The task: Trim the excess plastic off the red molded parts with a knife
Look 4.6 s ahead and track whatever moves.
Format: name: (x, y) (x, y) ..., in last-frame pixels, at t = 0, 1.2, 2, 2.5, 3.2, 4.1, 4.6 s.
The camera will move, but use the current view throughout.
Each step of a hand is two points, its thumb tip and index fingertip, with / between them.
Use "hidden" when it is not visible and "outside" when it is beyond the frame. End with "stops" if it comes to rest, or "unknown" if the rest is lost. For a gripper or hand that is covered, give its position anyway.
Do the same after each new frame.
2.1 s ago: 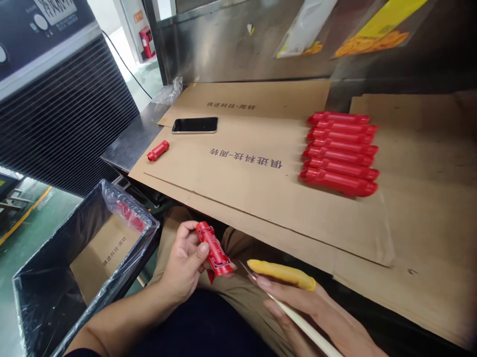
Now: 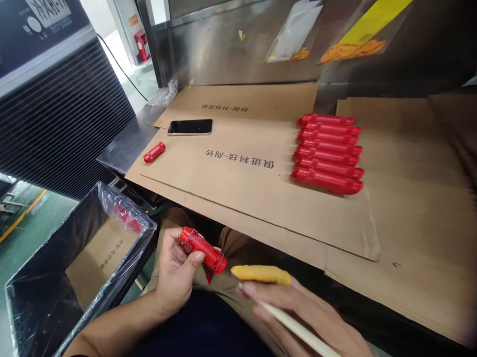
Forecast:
red molded plastic part: (203, 250) (213, 256) (215, 261) (216, 263) (223, 269) (209, 260) (211, 263)
cream-handled utility knife: hidden (275, 342) (264, 317) (267, 319) (310, 318) (289, 327) (284, 326)
left hand: (203, 253)/(191, 241) (211, 252)/(200, 246) (228, 278)/(215, 261) (228, 278)/(214, 262) (223, 272)/(204, 250) (219, 266)/(207, 251) (223, 272)/(212, 255)

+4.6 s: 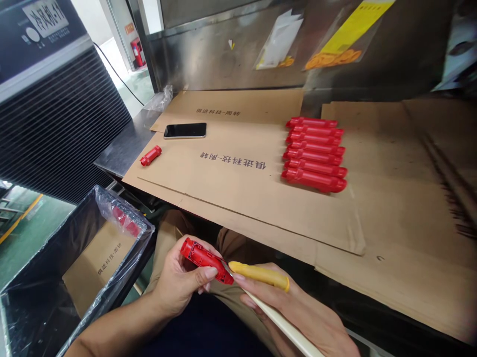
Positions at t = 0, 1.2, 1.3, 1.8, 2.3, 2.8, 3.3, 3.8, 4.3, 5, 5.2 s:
red molded plastic part: (207, 261) (206, 258) (207, 259) (206, 258) (205, 258) (206, 258) (205, 260) (205, 257) (212, 258) (205, 250) (205, 249)
cream-handled utility knife: (276, 318) (267, 323) (271, 322) (310, 308) (272, 312) (269, 311) (270, 318) (262, 324) (326, 299) (274, 311) (270, 313)
left hand: (219, 269)/(208, 254) (213, 259)/(193, 235) (215, 261)/(193, 235) (220, 269)/(195, 235) (208, 265)/(191, 231) (211, 268)/(192, 232) (205, 265)/(191, 233) (209, 259)/(195, 233) (222, 267)/(204, 228) (203, 250)/(196, 219) (204, 250)/(197, 221)
right hand: (249, 294)/(233, 279) (242, 287)/(226, 278) (242, 285)/(227, 277) (245, 278)/(239, 276) (250, 290)/(232, 275) (246, 294)/(230, 277) (250, 298)/(236, 284) (237, 282)/(219, 268) (248, 267)/(238, 264) (249, 295)/(235, 272) (252, 295)/(232, 282)

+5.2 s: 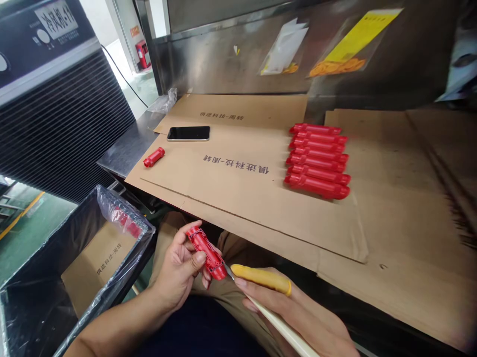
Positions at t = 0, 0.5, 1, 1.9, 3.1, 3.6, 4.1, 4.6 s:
red molded plastic part: (207, 252) (209, 255) (210, 256) (211, 257) (222, 274) stops
cream-handled utility knife: (273, 318) (283, 319) (265, 325) (253, 337) (268, 315) (268, 318) (275, 322) (269, 318)
left hand: (206, 252)/(200, 223) (206, 249)/(203, 224) (209, 252)/(207, 227) (211, 256)/(207, 230) (222, 277)/(211, 250) (225, 282)/(212, 255) stops
right hand: (254, 300)/(235, 286) (258, 301)/(245, 288) (246, 312)/(227, 300) (237, 300)/(224, 315) (244, 286)/(229, 275) (243, 285)/(231, 276) (249, 291)/(236, 282) (244, 288)/(231, 277)

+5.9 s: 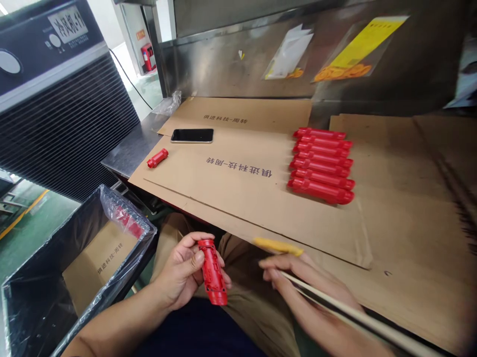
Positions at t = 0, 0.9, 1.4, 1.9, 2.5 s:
red molded plastic part: (212, 272) (176, 175) (166, 160) stops
cream-handled utility knife: (358, 316) (318, 283) (404, 329) outside (331, 314)
red molded plastic part: (320, 190) (320, 190) (320, 190) (302, 269) (230, 262)
left hand: (205, 254)/(211, 239) (182, 183)/(178, 178) (238, 170)/(236, 150) (312, 281)/(294, 256) (216, 249)/(205, 256)
right hand: (278, 281)/(274, 282) (257, 255)/(255, 237) unknown

